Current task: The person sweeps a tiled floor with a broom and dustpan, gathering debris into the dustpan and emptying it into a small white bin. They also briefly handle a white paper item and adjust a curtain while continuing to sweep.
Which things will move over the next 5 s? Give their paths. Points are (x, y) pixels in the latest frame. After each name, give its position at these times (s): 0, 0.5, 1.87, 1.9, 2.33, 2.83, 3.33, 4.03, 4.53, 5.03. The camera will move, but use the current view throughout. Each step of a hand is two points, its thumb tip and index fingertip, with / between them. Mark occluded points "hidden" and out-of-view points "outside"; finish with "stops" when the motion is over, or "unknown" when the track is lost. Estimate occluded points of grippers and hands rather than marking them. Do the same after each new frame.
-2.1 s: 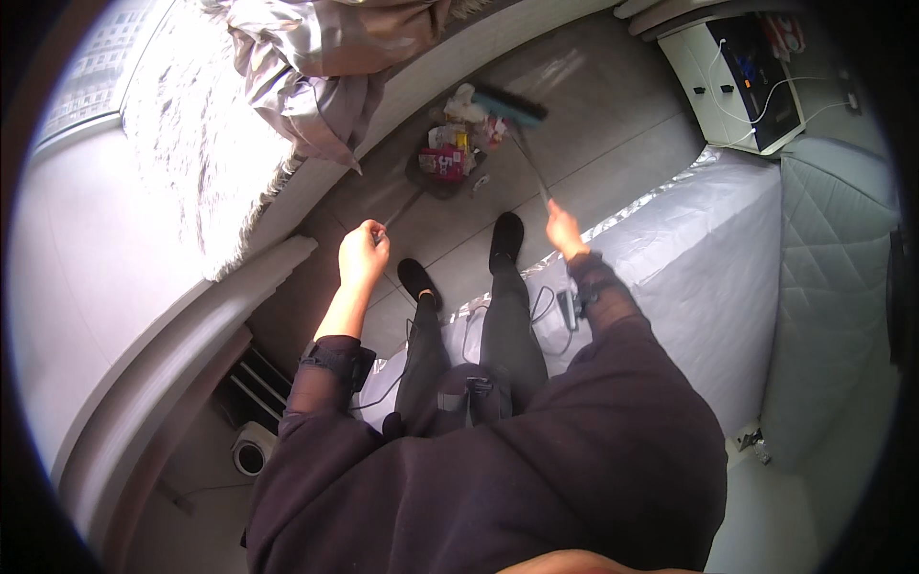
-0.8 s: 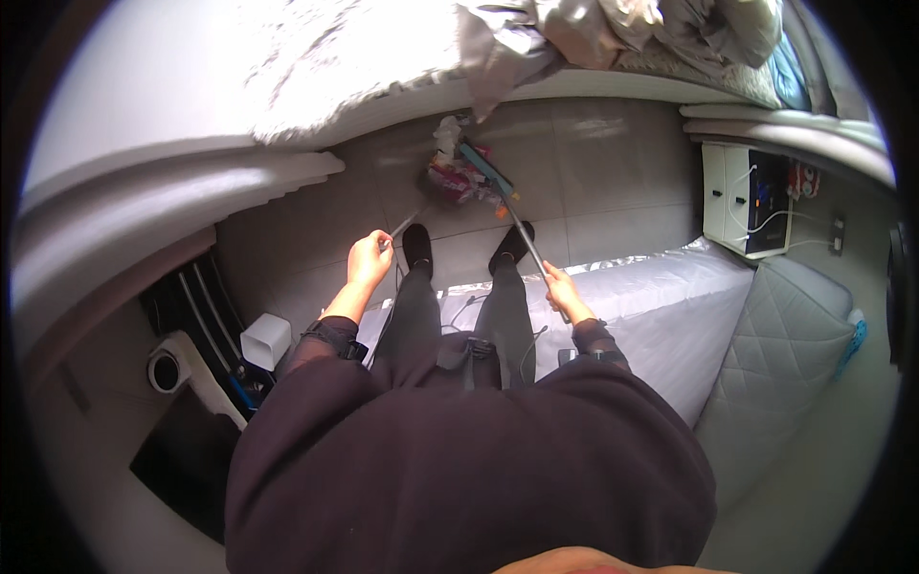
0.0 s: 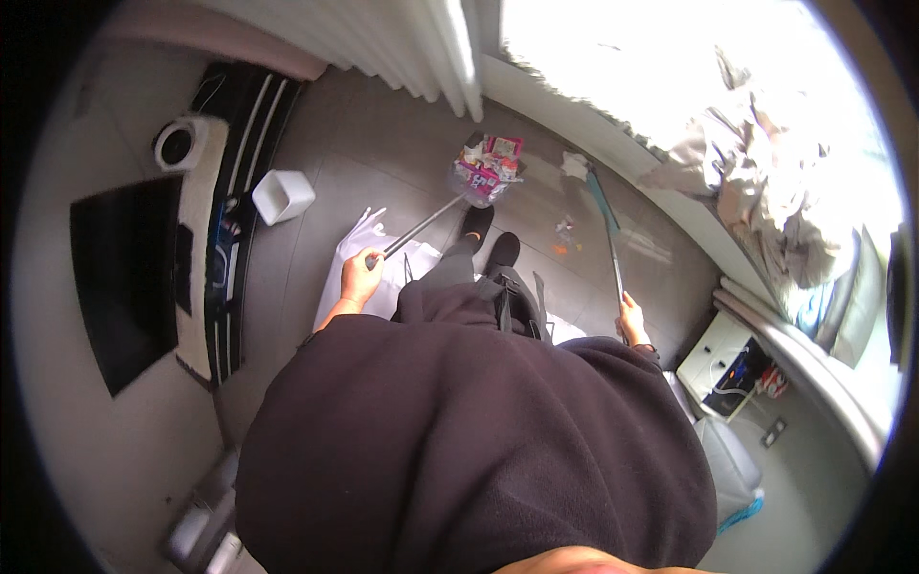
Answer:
broom with teal head: (606, 208) (545, 213) hidden hidden hidden (439, 142) (441, 141) (515, 196) (529, 171) (583, 191)
long-handled gray dustpan: (481, 175) (344, 176) (241, 188) (241, 189) (234, 196) (232, 200) (234, 204) (347, 132) (477, 194) (514, 196)
bunch of pink and white wrappers: (488, 162) (353, 165) (264, 184) (264, 186) (265, 195) (285, 201) (285, 201) (285, 201) hidden hidden
left hand: (381, 258)/(380, 254) (317, 292)/(318, 292) (258, 282)/(258, 284) (259, 283)/(259, 285) (280, 282)/(276, 278) (305, 278)/(298, 274) (304, 278)/(305, 282) (267, 249)/(271, 250) (360, 227)/(360, 227) (410, 206)/(408, 206)
right hand: (622, 302)/(623, 293) (606, 249)/(604, 240) (538, 157)/(537, 151) (538, 157)/(537, 151) (539, 153)/(539, 147) (541, 151)/(541, 145) (541, 159)/(541, 152) (550, 281)/(558, 274) (552, 252)/(557, 260) (547, 284)/(537, 289)

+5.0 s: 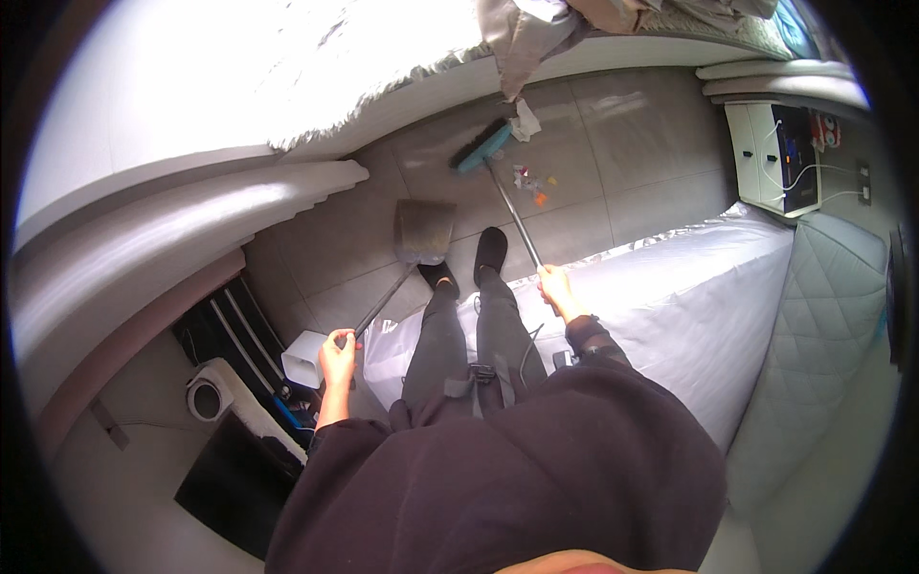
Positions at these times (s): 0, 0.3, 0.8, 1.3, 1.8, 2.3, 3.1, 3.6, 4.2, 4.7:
broom with teal head: (484, 148) (506, 130) (585, 140) (496, 164) (576, 204) (495, 180) (421, 184) (508, 197) (430, 171) (371, 232)
long-handled gray dustpan: (424, 231) (439, 207) (472, 183) (476, 183) (461, 199) (455, 202) (393, 208) (373, 232) (362, 245) (346, 249)
crumpled white tissue: (524, 122) (533, 133) (550, 170) (507, 182) (468, 207) (459, 212) (405, 215) (379, 238) (368, 250) (357, 256)
left hand: (351, 333)/(352, 332) (356, 305)/(356, 303) (386, 250)/(383, 245) (403, 222)/(400, 218) (375, 243)/(373, 239) (370, 250)/(367, 246) (327, 265)/(325, 262) (301, 309)/(300, 305) (302, 319)/(302, 316) (300, 326)/(299, 323)
right hand: (537, 260)/(534, 272) (528, 236)/(524, 247) (592, 278)/(595, 276) (538, 274)/(540, 271) (542, 303)/(540, 302) (528, 323)/(525, 316) (476, 298)/(474, 291) (493, 301)/(489, 301) (482, 280)/(488, 271) (455, 300)/(461, 296)

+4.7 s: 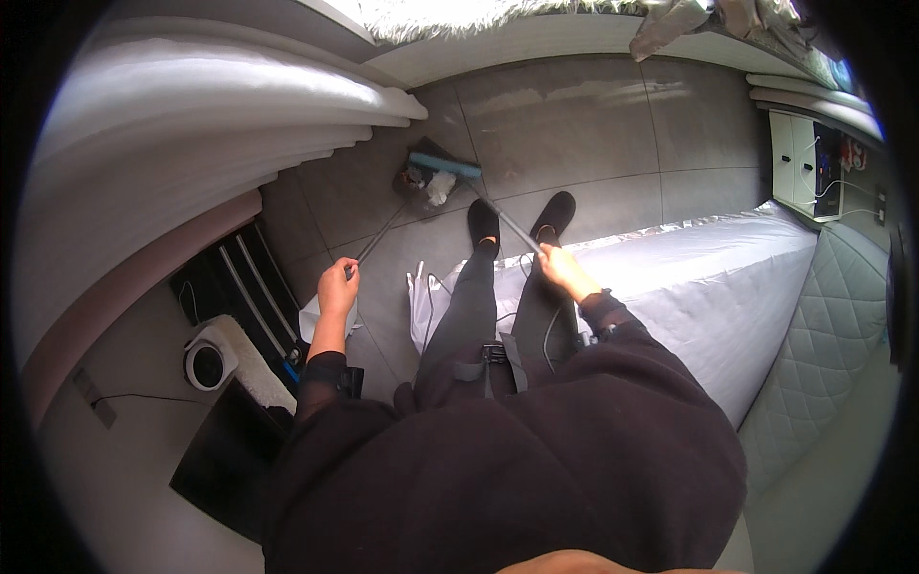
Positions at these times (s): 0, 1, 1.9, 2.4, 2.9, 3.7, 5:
broom with teal head: (448, 166) (670, 205) (586, 165) (644, 170) (755, 162) (750, 156) (752, 149)
long-handled gray dustpan: (427, 178) (547, 160) (570, 159) (547, 156) (668, 138) (762, 114) (751, 115)
crumpled white tissue: (441, 187) (532, 169) (535, 161) (523, 158) (610, 137) (697, 110) (686, 110)
left hand: (355, 266)/(353, 263) (432, 220)/(430, 214) (473, 188)/(469, 183) (441, 208)/(437, 203) (574, 141)/(567, 136) (743, 87)/(741, 85) (761, 72)/(760, 72)
right hand: (539, 250)/(542, 247) (625, 274)/(619, 278) (569, 261)/(560, 269) (618, 280)/(611, 284) (689, 245)/(684, 251) (725, 168)/(719, 167) (738, 150)/(730, 143)

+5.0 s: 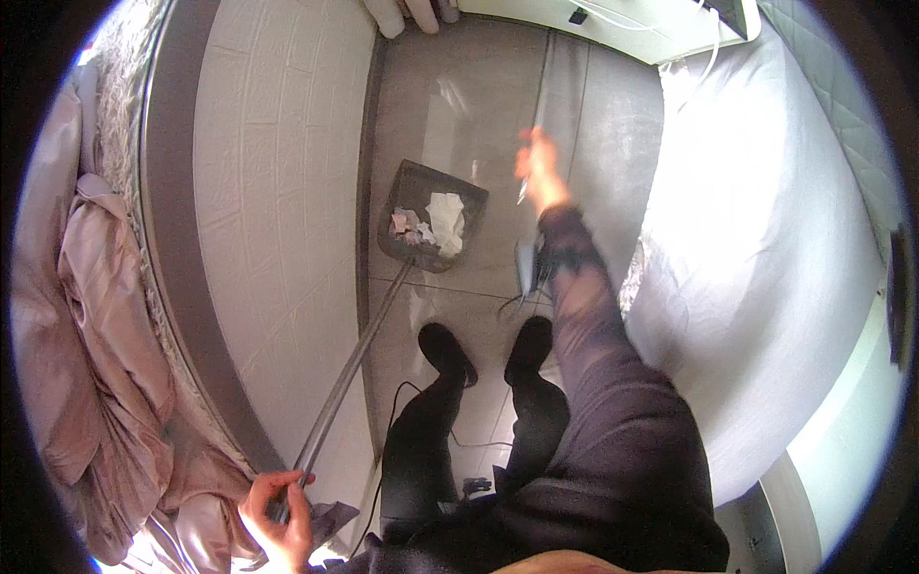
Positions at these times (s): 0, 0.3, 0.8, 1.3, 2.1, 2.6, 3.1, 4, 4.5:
broom with teal head: (544, 79) (548, 110) (548, 94) (539, 61) (561, 79) (569, 43) (595, 104) (642, 84) (838, 366)
long-handled gray dustpan: (432, 217) (433, 217) (432, 216) (428, 216) (425, 222) (421, 232) (393, 269) (414, 203) (406, 207)
small white tissue packet: hidden hidden hidden (504, 21) (533, 124) stops
yellow and red wrapper: hidden hidden hidden (579, 44) (577, 132) stops
small yellow wrapper: hidden hidden hidden hidden hidden (548, 68) (522, 81) (522, 81) hidden
left hand: (294, 488)/(294, 482) (296, 486)/(299, 479) (293, 487)/(295, 480) (291, 486)/(294, 482) (290, 483)/(293, 476) (297, 469)/(299, 462) (309, 452)/(305, 439) (314, 471)/(313, 461) (308, 507)/(289, 485)
right hand: (540, 128)/(523, 137) (541, 200)/(530, 208) (539, 158)/(522, 172) (549, 89)/(534, 104) (558, 123)/(543, 140) (576, 270)/(563, 295) (637, 351)/(625, 374) (771, 185)/(768, 156) (485, 87)/(493, 61)

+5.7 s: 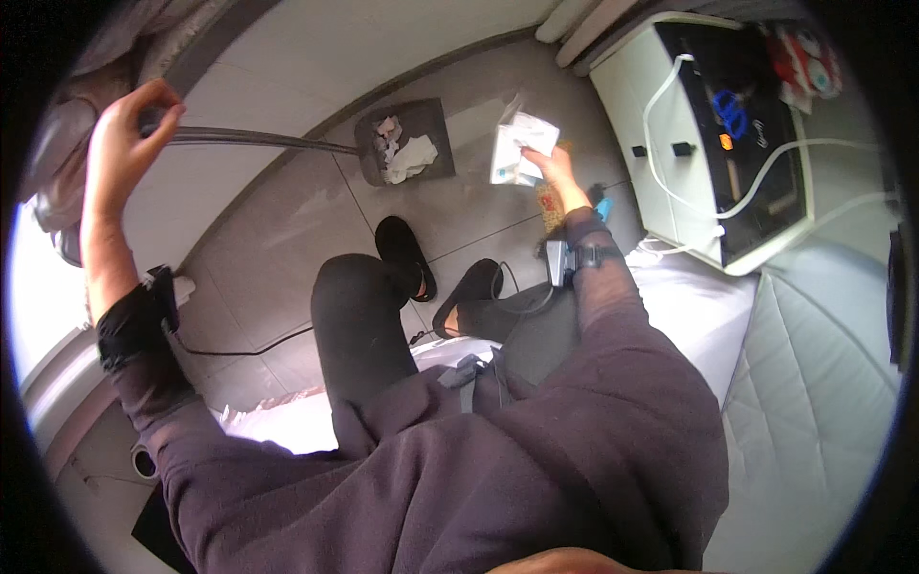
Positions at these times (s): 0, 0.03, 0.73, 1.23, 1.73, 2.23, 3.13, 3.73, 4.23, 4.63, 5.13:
long-handled gray dustpan: (404, 142) (404, 143) (388, 164) stops
flat white paper packet: (508, 158) (507, 160) (409, 273) (455, 199) (449, 184) (461, 182) (426, 250) (450, 287) (459, 283) (437, 238) (385, 132)
small white tissue packet: (534, 136) (534, 133) (488, 213) (524, 201) (503, 235) (502, 202) (529, 240) (495, 286) (524, 269) (540, 220) (598, 204)
left hand: (170, 116)/(164, 109) (174, 111)/(167, 105) (426, 256)/(428, 230) (391, 240)/(401, 201) (412, 208)/(424, 172) (433, 199)/(446, 173) (388, 322)/(426, 256) (414, 331)/(455, 289) (421, 311)/(444, 281) (408, 272)/(419, 253) (364, 158)/(375, 154)
right hand: (521, 155)/(524, 147) (523, 152)/(526, 142) (519, 324)/(496, 242) (493, 189)/(499, 180) (486, 221)/(480, 181) (492, 233)/(489, 221) (526, 290)/(546, 247) (488, 319)/(494, 301) (525, 298)/(539, 282) (558, 256)/(547, 230) (610, 224)/(595, 196)

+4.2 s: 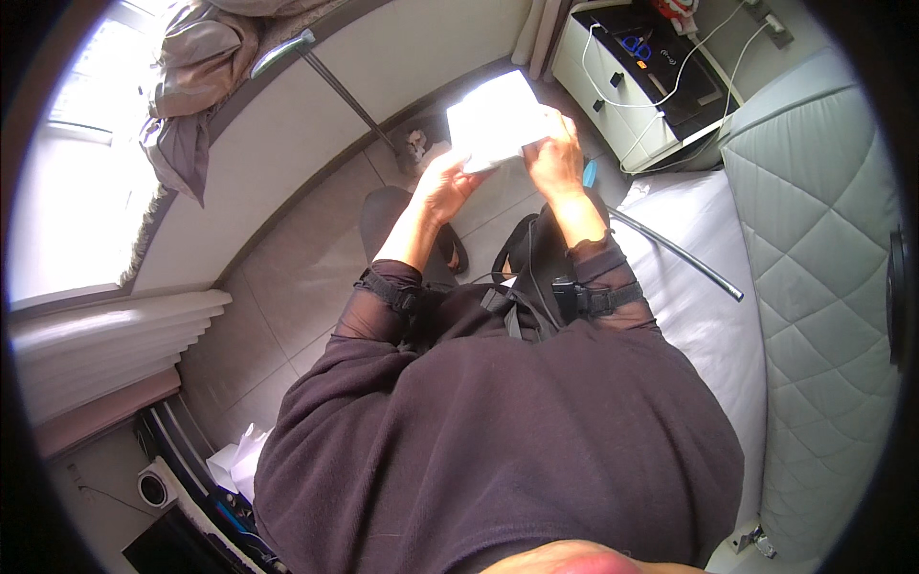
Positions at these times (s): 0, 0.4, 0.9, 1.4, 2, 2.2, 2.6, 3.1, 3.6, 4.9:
flat white paper packet: (488, 119) (471, 116) (420, 116) (440, 126) (479, 144) (482, 153) (493, 192) (475, 179) (484, 186) (505, 176)
small white tissue packet: (527, 126) (531, 114) (571, 121) (547, 122) (544, 126) (531, 146) (514, 178) (508, 165) (505, 164) (513, 163)
left hand: (466, 149)/(478, 143) (453, 148)/(458, 143) (406, 133)/(413, 135) (429, 138)/(432, 142) (464, 161)/(461, 145) (463, 166)/(457, 142) (486, 206)/(475, 193) (477, 191)/(456, 177) (461, 185)/(462, 175) (498, 196)/(498, 186)
right hand: (532, 135)/(536, 116) (546, 119)/(536, 115) (582, 128)/(566, 115) (564, 125)/(554, 119) (553, 141)/(545, 118) (534, 175)/(523, 151) (523, 208)/(506, 175) (494, 191)/(500, 166) (492, 188)/(496, 167) (506, 178)/(521, 139)

